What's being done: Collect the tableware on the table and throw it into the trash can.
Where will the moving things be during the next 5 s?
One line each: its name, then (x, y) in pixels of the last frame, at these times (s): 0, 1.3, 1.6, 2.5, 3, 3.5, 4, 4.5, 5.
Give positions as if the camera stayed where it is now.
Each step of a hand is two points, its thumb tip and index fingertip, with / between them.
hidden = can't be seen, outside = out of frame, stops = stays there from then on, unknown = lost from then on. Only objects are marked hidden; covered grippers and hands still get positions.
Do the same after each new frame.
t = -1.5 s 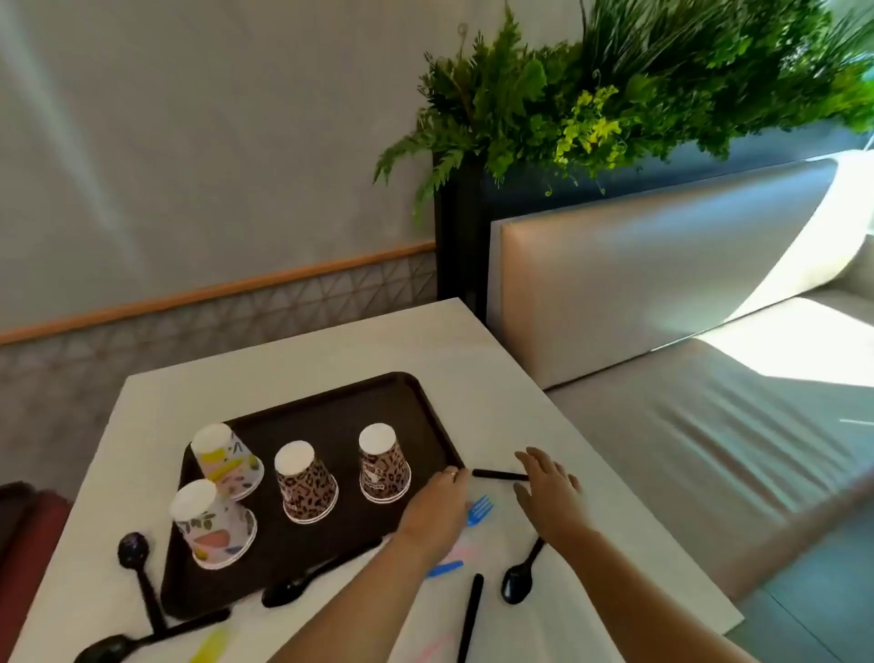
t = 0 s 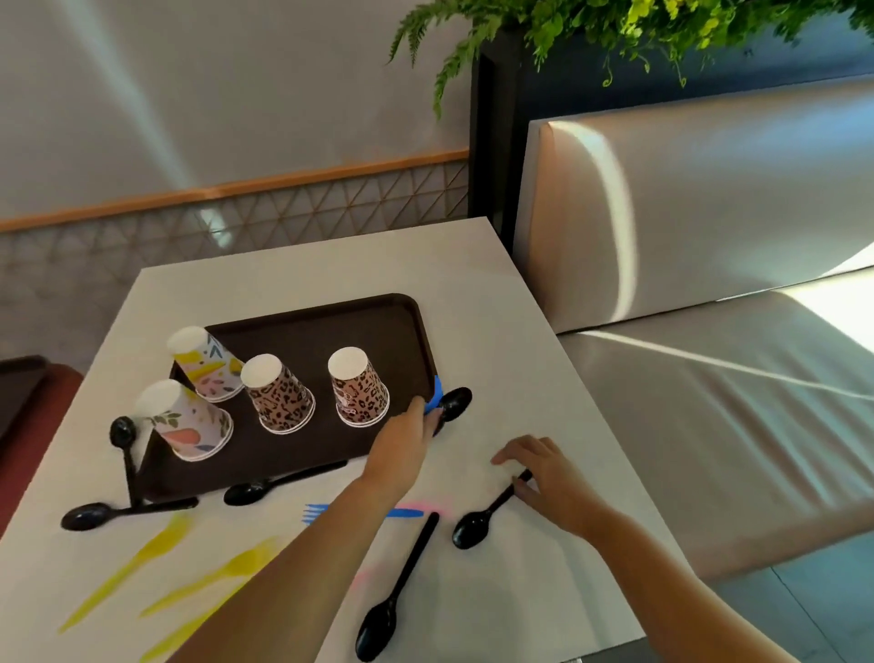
bunch of plastic cutlery: (437, 407) (239, 477) (247, 490) (265, 486) (258, 489) (197, 517) (131, 566) (100, 551) (119, 525)
black plastic spoon: (490, 510) (364, 482) (308, 445) hidden hidden hidden hidden hidden hidden
blue plastic fork: (362, 513) (312, 509) (215, 479) (180, 502) hidden hidden hidden hidden hidden
pink plastic fork: (426, 507) (368, 496) (287, 479) hidden hidden hidden hidden hidden hidden
black plastic spoon: (396, 592) (396, 592) (396, 592) (396, 592) (396, 592) (367, 582) (319, 583) (205, 528) hidden
pink plastic fork: (369, 577) (369, 577) (369, 577) (369, 577) (369, 577) (369, 577) (361, 574) (263, 530) hidden
left hand: (438, 407)/(426, 416) (259, 476)/(256, 489) (287, 488)/(269, 492) (274, 499)/(277, 494) (271, 500)/(271, 510) (215, 522)/(217, 535) (153, 565)/(150, 590) (149, 556)/(128, 576) (144, 539)/(149, 542)
right hand: (513, 475)/(493, 458) (380, 533)/(375, 509) (278, 470)/(281, 479) (263, 491)/(240, 489) (431, 584)/(399, 562) (386, 594)/(379, 589) (327, 604)/(334, 585) (181, 570)/(180, 584) (95, 587)/(113, 581)

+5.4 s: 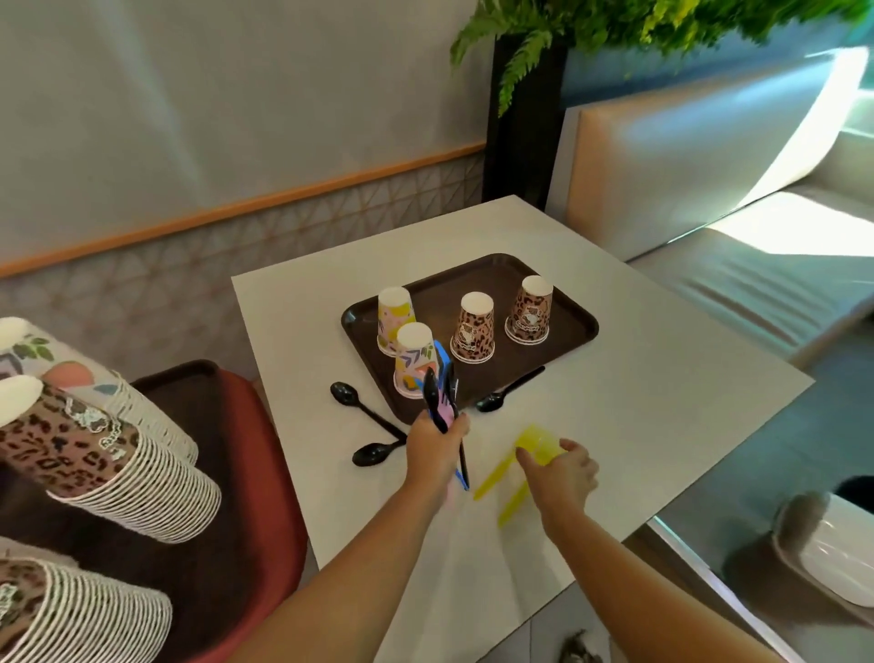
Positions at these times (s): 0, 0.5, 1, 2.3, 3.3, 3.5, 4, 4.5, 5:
bunch of plastic cutlery: (444, 410) (442, 411) (442, 410) (461, 415) (351, 401) (347, 402) (334, 401) (313, 400) (310, 408)
yellow plastic fork: (507, 462) (522, 464) (519, 427) (493, 388) hidden hidden hidden hidden hidden
yellow plastic fork: (522, 492) (524, 485) (515, 435) (491, 401) hidden hidden hidden hidden hidden
black plastic spoon: (509, 390) (509, 390) (509, 390) (482, 399) hidden hidden hidden hidden hidden
yellow plastic utensil: (427, 491) (427, 491) (427, 491) (427, 491) (427, 491) (447, 485) (439, 425) (369, 425) (358, 433)
left hand: (463, 416)/(460, 417) (460, 422)/(456, 431) (464, 417)/(454, 418) (491, 406)/(479, 401) (364, 404)/(362, 401) (357, 408)/(355, 408) (345, 406)/(344, 403) (328, 404)/(329, 402) (325, 413)/(325, 408)
right hand: (519, 450)/(560, 445) (521, 461)/(539, 443) (529, 433)/(523, 431) (468, 382)/(452, 385) (425, 436)/(448, 420) (425, 467)/(459, 432) (457, 441)/(449, 440) (368, 454)/(365, 405) (373, 447)/(376, 432)

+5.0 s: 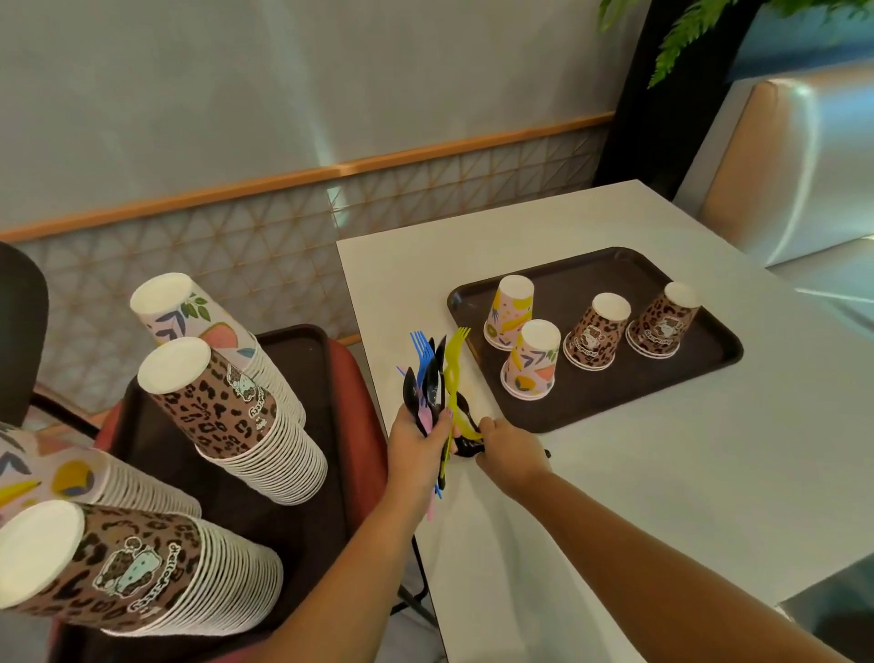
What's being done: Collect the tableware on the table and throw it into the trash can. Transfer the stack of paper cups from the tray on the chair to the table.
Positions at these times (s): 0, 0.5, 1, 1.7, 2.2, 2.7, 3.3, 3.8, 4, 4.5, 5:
bunch of plastic cutlery: (433, 399) (546, 391) outside outside outside outside hidden hidden hidden hidden hidden
yellow plastic utensil: (464, 427) (633, 460) outside outside outside outside hidden hidden hidden hidden hidden
black plastic spoon: (492, 448) (622, 440) outside outside outside outside hidden hidden hidden hidden hidden
black plastic spoon: (464, 413) (607, 422) outside outside outside outside hidden hidden hidden hidden hidden
left hand: (447, 407)/(448, 402) (560, 405)/(560, 397) outside outside outside outside outside outside outside (853, 362)/(801, 332) (732, 391)/(665, 339)
right hand: (482, 445)/(483, 429) (596, 425)/(584, 443) outside outside outside outside outside outside outside outside (824, 376)/(804, 275)

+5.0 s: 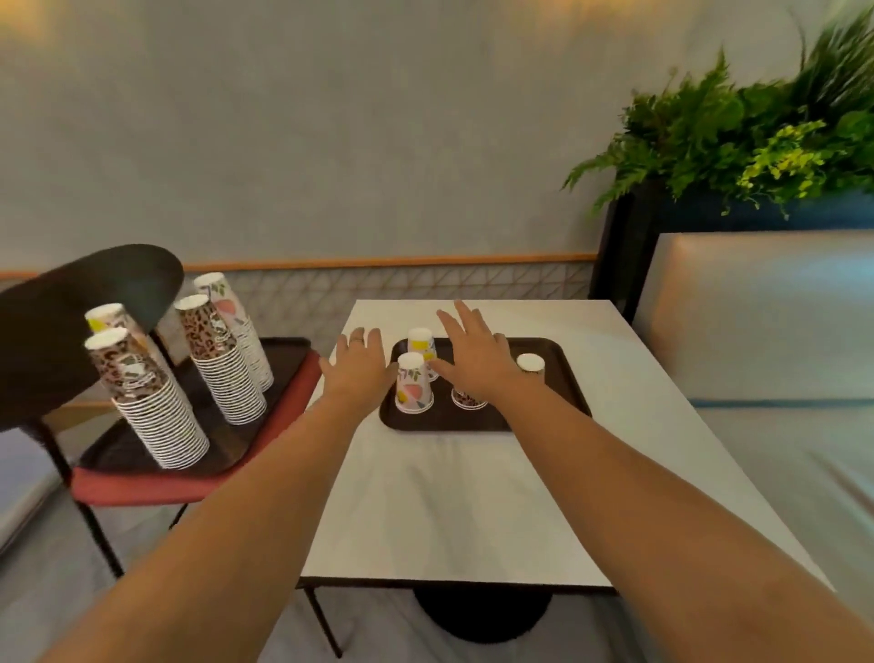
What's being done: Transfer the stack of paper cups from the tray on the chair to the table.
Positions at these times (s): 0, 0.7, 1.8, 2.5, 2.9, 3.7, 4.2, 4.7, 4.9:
stack of leopard-print paper cups: (223, 365) (223, 365) (241, 370) (318, 322) (363, 319) stops
stack of leopard-print paper cups: (148, 402) (148, 402) (148, 402) (148, 402) (148, 402) (148, 402) (148, 402) (150, 395) (166, 395)
left hand: (397, 359)/(376, 328) (253, 352)/(212, 314) (256, 386)/(219, 373) (326, 360)/(298, 339) (372, 349)/(354, 330) (313, 352)/(303, 326) (144, 333)/(121, 302) (164, 418)/(125, 382) (177, 435)/(151, 403)
right hand: (433, 356)/(443, 307) (259, 341)/(271, 295) (189, 346)/(225, 316) (277, 305)/(303, 279) (337, 303)/(361, 284) (302, 297)/(322, 277) (180, 350)/(192, 320) (89, 370)/(120, 331) (107, 367)/(137, 332)

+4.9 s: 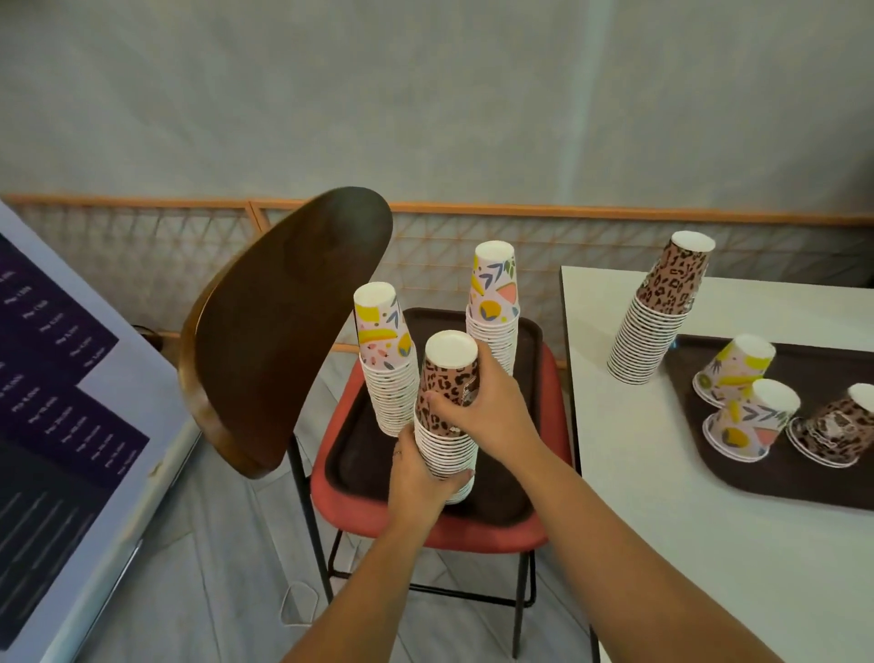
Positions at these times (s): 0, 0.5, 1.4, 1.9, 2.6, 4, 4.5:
stack of leopard-print paper cups: (447, 414) (489, 396) (675, 341) (677, 332) stops
stack of pink fruit-print paper cups: (493, 312) (493, 312) (493, 312) (493, 312) (490, 313) (667, 387) (668, 389)
left hand: (475, 476)/(420, 417) (495, 469)/(456, 415) (674, 415)/(646, 370) (618, 410)/(595, 373) (517, 379)/(475, 340) (660, 463)/(621, 416) (576, 444)/(556, 404)
right hand: (425, 394)/(450, 339) (488, 371)/(523, 321) (679, 317)/(715, 271) (708, 269)/(759, 233) (470, 311)/(504, 269) (653, 388)/(694, 347) (700, 337)/(732, 308)

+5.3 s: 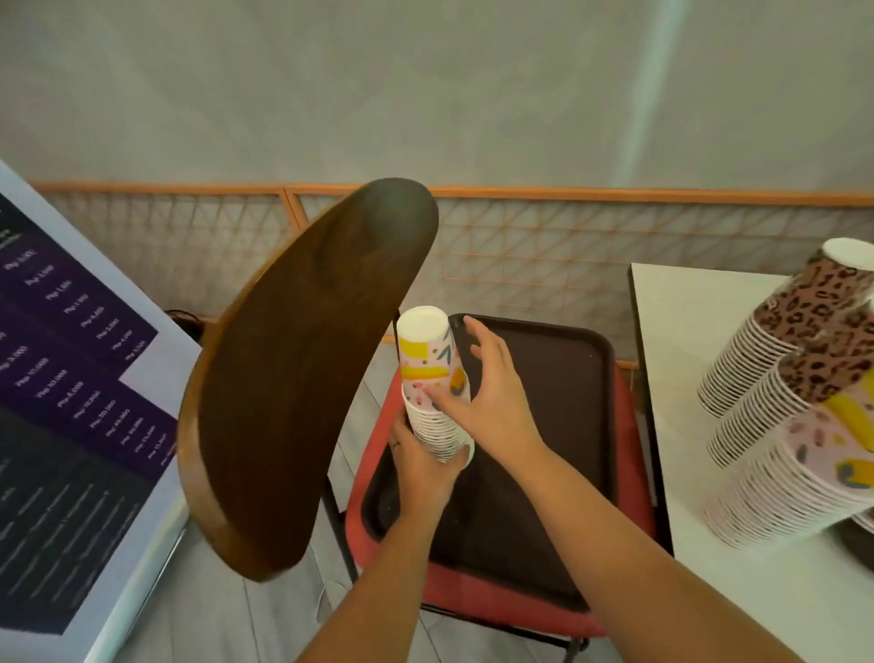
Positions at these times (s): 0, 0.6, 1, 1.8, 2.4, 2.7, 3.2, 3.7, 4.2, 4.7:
stack of pink fruit-print paper cups: (806, 472) (806, 472) (806, 472) (806, 472) (806, 472) (808, 450) (817, 465) (830, 541) outside outside
stack of pink and yellow paper cups: (434, 385) (454, 380) (522, 385) outside outside outside outside outside (873, 485) (873, 485)
left hand: (481, 445)/(410, 400) (478, 447)/(428, 400) (541, 479)/(496, 414) outside/(835, 589) outside/(812, 587) (849, 568)/(729, 459) (833, 566)/(799, 473) (826, 660)/(796, 552) outside/(862, 612) outside
right hand: (423, 384)/(461, 316) (422, 380)/(454, 334) (487, 395)/(533, 341) outside outside outside outside outside outside outside

